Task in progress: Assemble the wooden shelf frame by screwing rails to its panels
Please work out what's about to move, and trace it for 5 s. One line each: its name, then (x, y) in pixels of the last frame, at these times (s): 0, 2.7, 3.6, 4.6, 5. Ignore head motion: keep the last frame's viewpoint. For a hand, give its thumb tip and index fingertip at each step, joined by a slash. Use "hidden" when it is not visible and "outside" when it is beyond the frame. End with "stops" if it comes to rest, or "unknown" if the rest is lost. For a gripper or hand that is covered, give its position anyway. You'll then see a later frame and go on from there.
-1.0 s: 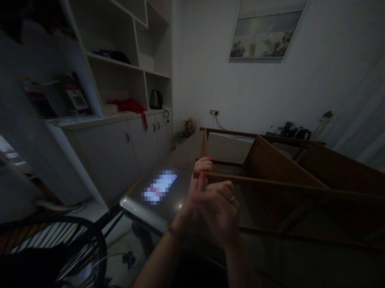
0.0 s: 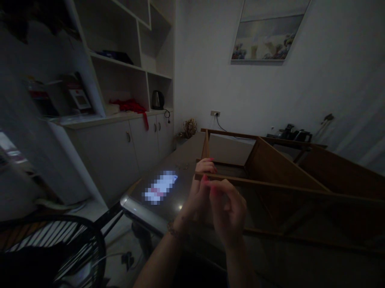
right hand: (211, 190)/(205, 185) (203, 191)/(198, 190) (210, 201)/(206, 195) (210, 199)/(205, 185) (211, 203)/(200, 188)

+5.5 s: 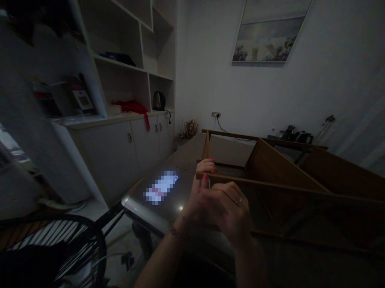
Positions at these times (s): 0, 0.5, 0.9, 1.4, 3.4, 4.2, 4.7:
right hand: (203, 197)/(202, 195) (211, 191)/(205, 183) (213, 195)/(211, 193) (214, 195)/(213, 195) (205, 192)/(205, 199) (218, 194)/(216, 182) (214, 199)/(210, 188)

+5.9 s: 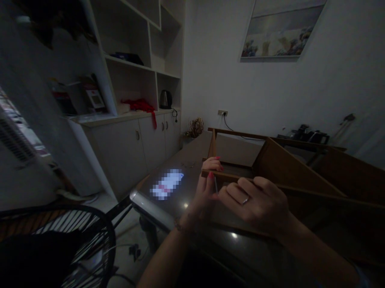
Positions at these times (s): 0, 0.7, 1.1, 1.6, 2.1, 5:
left hand: (210, 174)/(220, 174) (210, 174)/(220, 175) (211, 174)/(221, 174) (209, 175)/(223, 173) (207, 173)/(221, 170) (190, 162)/(190, 164)
right hand: (224, 189)/(227, 198) (217, 192)/(222, 197) (214, 191)/(209, 187) (214, 204)/(204, 206) (223, 204)/(217, 200) (210, 206)/(204, 202)

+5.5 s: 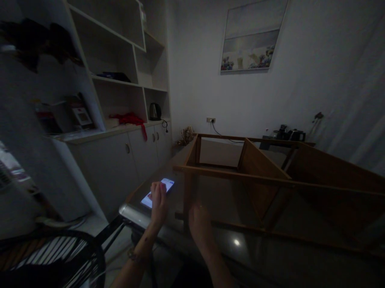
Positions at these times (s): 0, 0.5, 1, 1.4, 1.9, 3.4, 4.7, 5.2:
small metal screw: hidden hidden hidden hidden hidden (312, 188) (286, 187) (287, 187)
left hand: (162, 185)/(167, 188) (164, 197)/(169, 200) (237, 222)/(244, 232) (311, 219)/(315, 232) (291, 219)/(296, 223) (282, 173)/(279, 184) (276, 175)/(294, 173) (277, 175)/(285, 179)
right hand: (194, 206)/(189, 208) (188, 200)/(181, 206) (262, 240)/(260, 210) (324, 230)/(316, 220) (330, 209)/(324, 209) (304, 193)/(308, 194) (290, 192)/(290, 192) (291, 191)/(291, 192)

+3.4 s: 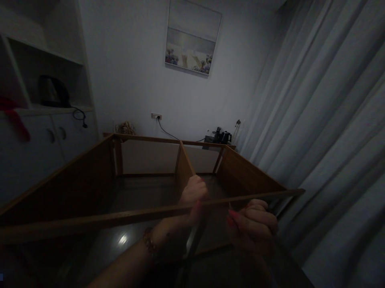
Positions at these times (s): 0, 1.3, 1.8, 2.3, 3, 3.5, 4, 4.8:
small metal screw: (230, 208) (208, 211) (209, 211) (213, 212) (203, 208) hidden hidden hidden
left hand: (205, 194)/(205, 203) (196, 203)/(216, 192) (198, 202)/(208, 201) (198, 203)/(210, 201) (199, 204)/(217, 201) (198, 208)/(209, 201) (205, 207)/(210, 202) (207, 210)/(215, 202)
right hand: (224, 215)/(226, 218) (212, 218)/(211, 218) (212, 217)/(212, 217) (216, 217)/(217, 220) (209, 213)/(209, 214) (210, 209)/(210, 211) (209, 212)/(208, 213) (210, 209)/(216, 197)

